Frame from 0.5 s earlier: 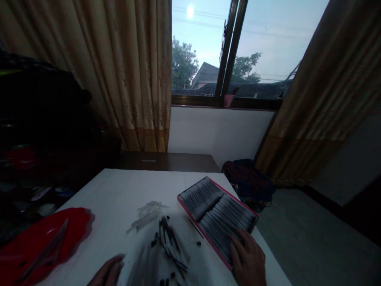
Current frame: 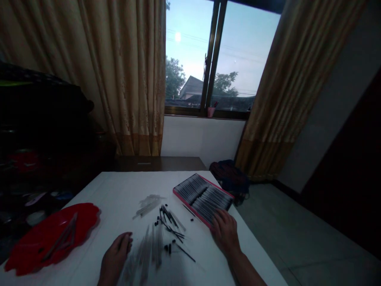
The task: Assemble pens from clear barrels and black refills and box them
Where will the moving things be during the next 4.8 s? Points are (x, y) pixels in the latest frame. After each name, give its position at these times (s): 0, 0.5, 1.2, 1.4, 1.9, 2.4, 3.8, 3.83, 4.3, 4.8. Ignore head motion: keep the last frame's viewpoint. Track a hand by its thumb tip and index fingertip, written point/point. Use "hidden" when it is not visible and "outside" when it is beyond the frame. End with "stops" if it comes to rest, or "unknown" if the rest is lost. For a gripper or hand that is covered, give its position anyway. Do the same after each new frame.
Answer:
left hand: (130, 235)/(131, 235) (127, 235)/(129, 235) (127, 234)/(129, 234) (126, 235)/(129, 234) (139, 237)/(139, 234) (144, 243)/(145, 234) (147, 242)/(147, 233) (147, 242)/(147, 233) (148, 240)/(146, 234) (140, 240)/(141, 236)
right hand: (215, 221)/(213, 214) (212, 246)/(210, 235) (209, 247)/(204, 242) (208, 247)/(204, 242) (202, 249)/(198, 243) (190, 244)/(183, 237) (192, 235)/(184, 233) (192, 235)/(184, 232) (189, 238)/(184, 231) (188, 243)/(182, 235)

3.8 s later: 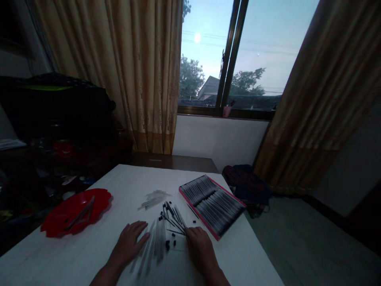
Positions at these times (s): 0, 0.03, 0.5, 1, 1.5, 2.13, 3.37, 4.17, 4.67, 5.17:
red box of pens: (212, 204) (212, 204) (212, 204) (212, 204) (212, 204) (212, 204) (210, 195) (204, 192) stops
bunch of clear pen caps: (155, 199) (155, 199) (155, 199) (155, 199) (155, 199) (155, 199) (155, 199) (155, 199) (150, 205) (157, 229)
bunch of black refills: (175, 219) (175, 220) (176, 220) (176, 218) (180, 218) (183, 210) (212, 208) stops
left hand: (147, 234)/(149, 225) (148, 233)/(149, 225) (149, 232)/(148, 226) (142, 230)/(143, 227) (155, 244)/(143, 234) (162, 246)/(153, 235) (173, 249)/(162, 236) (180, 256)/(170, 242) unknown
right hand: (192, 237)/(184, 232) (192, 237)/(184, 232) (189, 239)/(185, 231) (188, 244)/(183, 234) (194, 231)/(185, 227) (190, 234)/(185, 226) (209, 225)/(204, 221) (194, 226)/(188, 221) (155, 202)/(152, 196) (160, 227)/(155, 225)

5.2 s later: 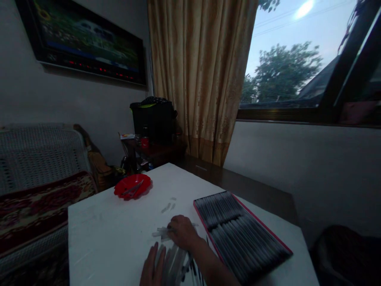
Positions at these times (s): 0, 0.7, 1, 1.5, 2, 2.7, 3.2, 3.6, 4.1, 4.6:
bunch of clear pen caps: (167, 233) (175, 239) stops
black pen refill: hidden hidden hidden hidden (190, 250) (213, 257) (206, 260) (192, 278) (187, 282) (183, 278)
clear pen barrel: hidden hidden hidden hidden hidden hidden (162, 275) (150, 266) (155, 269) (153, 274)
right hand: (170, 234)/(167, 228) (208, 278)/(199, 269) (206, 276)/(198, 270) (205, 273)/(197, 268) (192, 269)/(186, 258) (217, 255)/(207, 253) (210, 259)/(203, 257) (195, 275)/(190, 277) (186, 284)/(180, 282) (195, 272)/(184, 267)

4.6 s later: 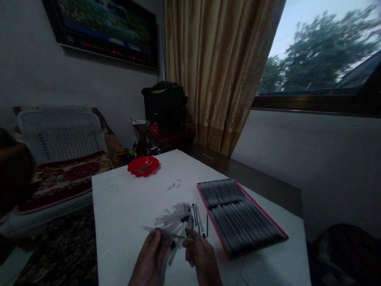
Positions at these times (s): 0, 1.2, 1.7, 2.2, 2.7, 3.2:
black pen refill: (182, 238) (182, 246) (179, 244) (184, 244) stops
clear pen barrel: (158, 231) (178, 247) (177, 244) (182, 244) stops
left hand: (162, 232)/(161, 231) (179, 255)/(183, 250) (178, 251)/(181, 241) (180, 251)/(185, 242) stops
right hand: (193, 235)/(184, 231) (198, 234)/(192, 239) (210, 237)/(203, 238) (196, 243)/(195, 242) (196, 246)/(194, 243) (198, 247)/(194, 245)

